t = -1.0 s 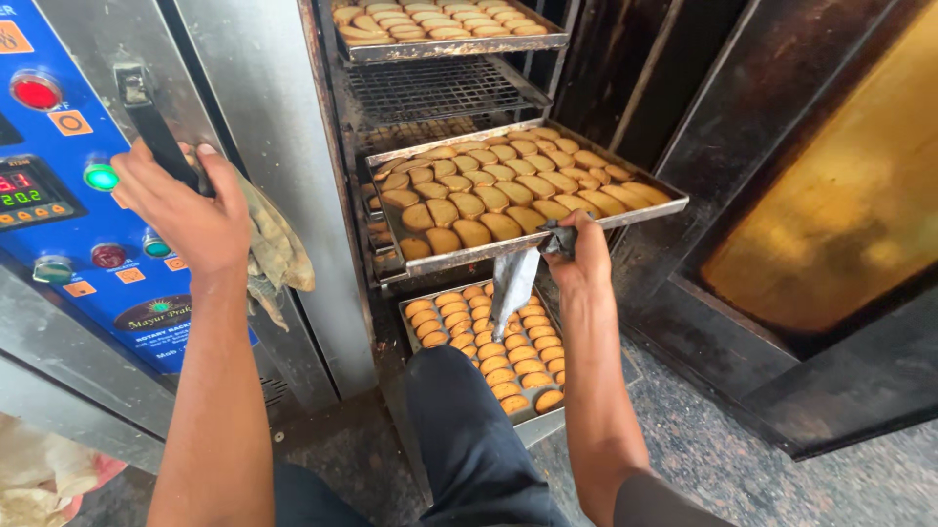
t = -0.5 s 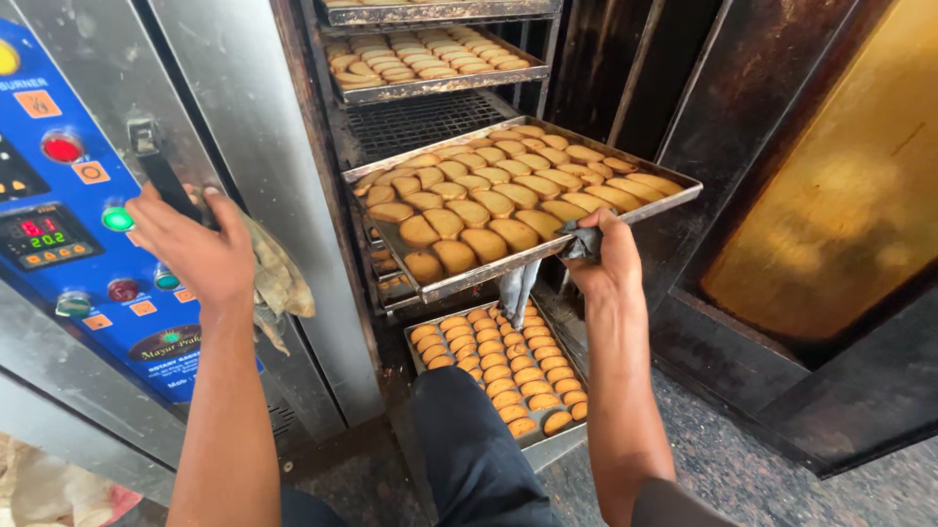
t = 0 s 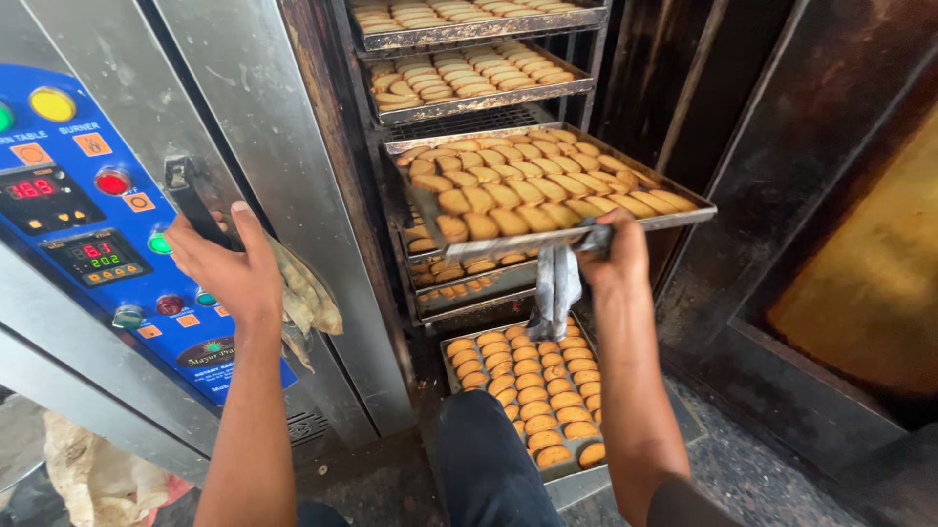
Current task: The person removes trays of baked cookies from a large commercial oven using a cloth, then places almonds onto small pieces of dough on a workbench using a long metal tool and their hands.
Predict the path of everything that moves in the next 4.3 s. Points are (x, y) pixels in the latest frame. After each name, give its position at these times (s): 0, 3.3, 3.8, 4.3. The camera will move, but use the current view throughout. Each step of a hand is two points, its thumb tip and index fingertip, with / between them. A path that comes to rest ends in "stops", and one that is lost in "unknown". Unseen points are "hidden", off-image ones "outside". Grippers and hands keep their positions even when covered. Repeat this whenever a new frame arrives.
metal tray of golden baked cookies in rows: (531, 392) (542, 430) (551, 395) (556, 372)
grey-white cloth: (560, 284) (594, 510) (603, 467) (609, 426)
right hand: (601, 215)/(604, 209) (577, 469)/(581, 481) (590, 453)/(592, 450) (595, 410)/(597, 402)

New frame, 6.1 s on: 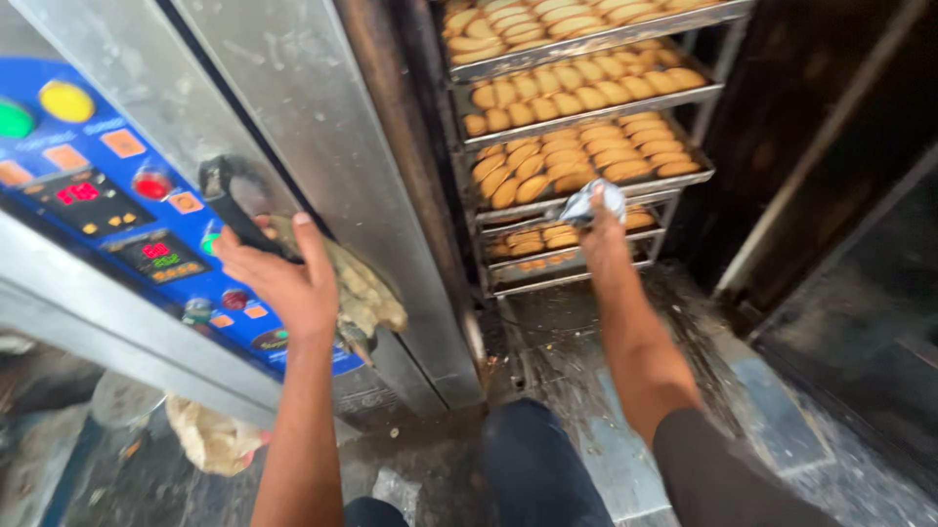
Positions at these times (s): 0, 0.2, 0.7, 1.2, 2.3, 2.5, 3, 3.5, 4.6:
grey-white cloth: (592, 203) (581, 188) (590, 191) (577, 212) outside outside hidden hidden hidden
left hand: (303, 221)/(226, 219) (303, 222)/(224, 225) (295, 224)/(232, 216) (306, 221)/(237, 215) outside unknown
right hand: (600, 183)/(594, 189) (591, 161)/(585, 175) (596, 168)/(591, 170) (585, 193)/(579, 193) outside outside unknown

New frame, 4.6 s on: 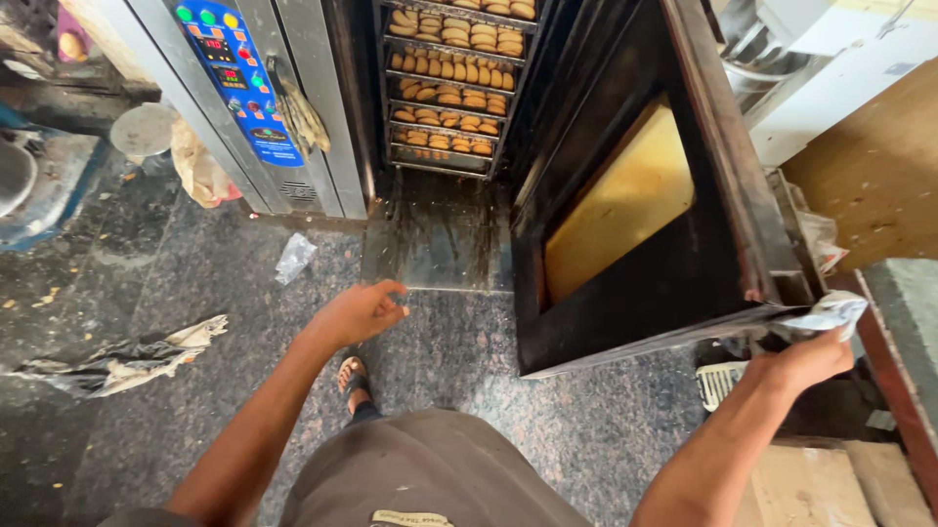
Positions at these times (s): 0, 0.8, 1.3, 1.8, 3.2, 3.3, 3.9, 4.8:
grey-white cloth: (824, 316) (507, 241) (420, 99) (443, 111) (271, 269) (262, 300) (469, 251) (597, 258)
steel oven door with window: (630, 205) (530, 142) (486, 102) (484, 87) (460, 117) stops
left hand: (404, 315)/(400, 293) (309, 355)/(290, 333) (290, 272)/(280, 260) (265, 147)/(260, 141) (238, 238)/(228, 235) (238, 247)/(230, 245) (306, 228)/(304, 221) (600, 187)/(599, 194)
right hand: (838, 323)/(829, 309) (479, 222)/(485, 206) (344, 72)/(348, 39) (403, 82)/(397, 54) (262, 232)/(261, 231) (259, 256)/(254, 256) (459, 219)/(468, 215) (645, 205)/(648, 208)

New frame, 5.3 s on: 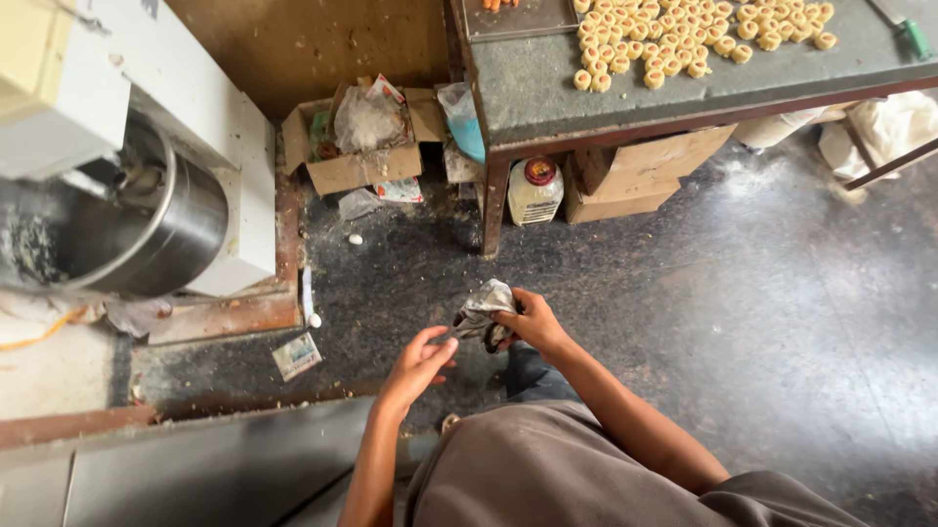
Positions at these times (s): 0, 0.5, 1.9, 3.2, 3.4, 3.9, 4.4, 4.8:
grey-white cloth: (485, 310) (493, 222) outside outside hidden hidden hidden hidden
long knife with green handle: (897, 23) (897, 23) (897, 23) (897, 23) (897, 23) (897, 23) (897, 23) (884, 2)
left hand: (450, 343)/(446, 332) (481, 203)/(467, 201) outside outside (626, 0)/(611, 3) (565, 35)/(549, 46) (572, 50)/(563, 46) (567, 22)/(558, 17)
right hand: (493, 314)/(492, 307) (525, 171)/(522, 165) outside (810, 129)/(810, 134) (787, 112)/(785, 115) (828, 26)/(822, 32) outside (911, 48)/(925, 33)

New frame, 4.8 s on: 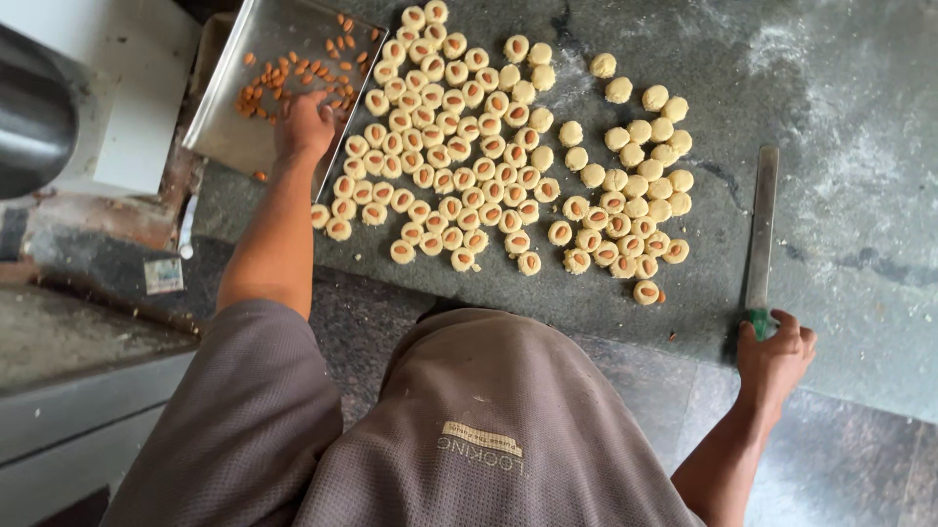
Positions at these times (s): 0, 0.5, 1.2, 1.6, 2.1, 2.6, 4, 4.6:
long knife with green handle: (762, 249) (815, 241) (553, 125) (581, 127) (592, 135) (600, 143) (616, 149) (641, 149)
almond: hidden hidden (538, 174) (564, 186) (570, 186) (578, 192) (591, 203) (601, 198)
left hand: (328, 107)/(323, 94) (336, 88)/(329, 84) (532, 170)/(544, 155) (553, 188)/(565, 171) (557, 187)/(570, 169) (568, 193)/(579, 173) (581, 206)/(594, 189) (589, 200)/(603, 182)
right hand: (746, 325)/(775, 317) (711, 298)/(724, 283) (560, 223)/(584, 208) (569, 220)/(579, 227) (575, 213)/(587, 223) (578, 219)/(591, 223) (582, 227)/(596, 237) (593, 223)/(605, 228)

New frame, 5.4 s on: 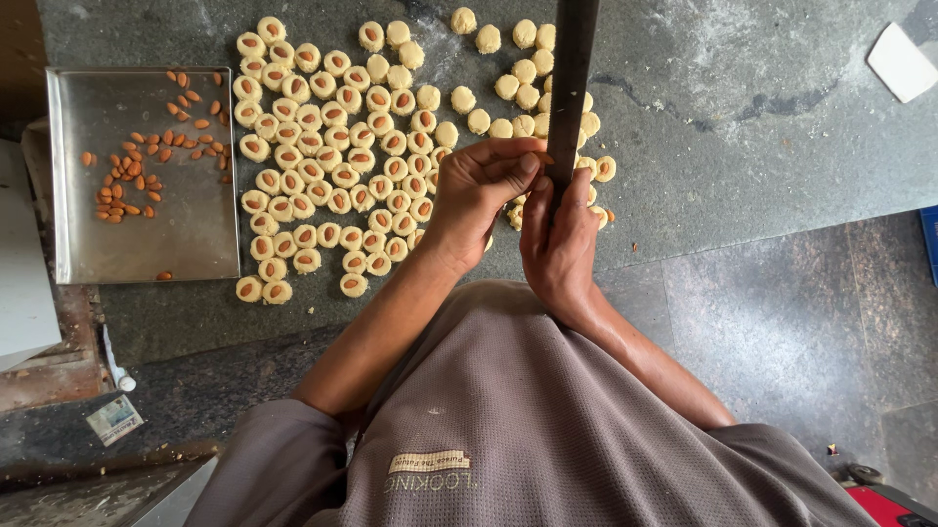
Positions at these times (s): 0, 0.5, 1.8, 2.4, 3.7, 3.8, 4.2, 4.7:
long knife with green handle: (570, 91) (543, 96) (561, 130) (580, 105) (660, 148) (673, 152) (663, 141) (611, 141)
almond: (544, 158) (540, 167) (513, 188) (461, 192) hidden hidden hidden hidden
left hand: (534, 165)/(538, 145) (532, 171)/(536, 151) (507, 187)/(504, 144) (465, 194)/(453, 167) (480, 117)/(484, 100) (482, 120)/(483, 101) (476, 116)/(464, 83) (460, 111)/(446, 87)
right hand: (539, 185)/(552, 187) (531, 193)/(546, 189) (544, 187)/(540, 185) (577, 148)/(582, 154) (640, 202)/(648, 220) (649, 207)/(652, 226) (642, 200)/(642, 222) (595, 204)/(598, 223)

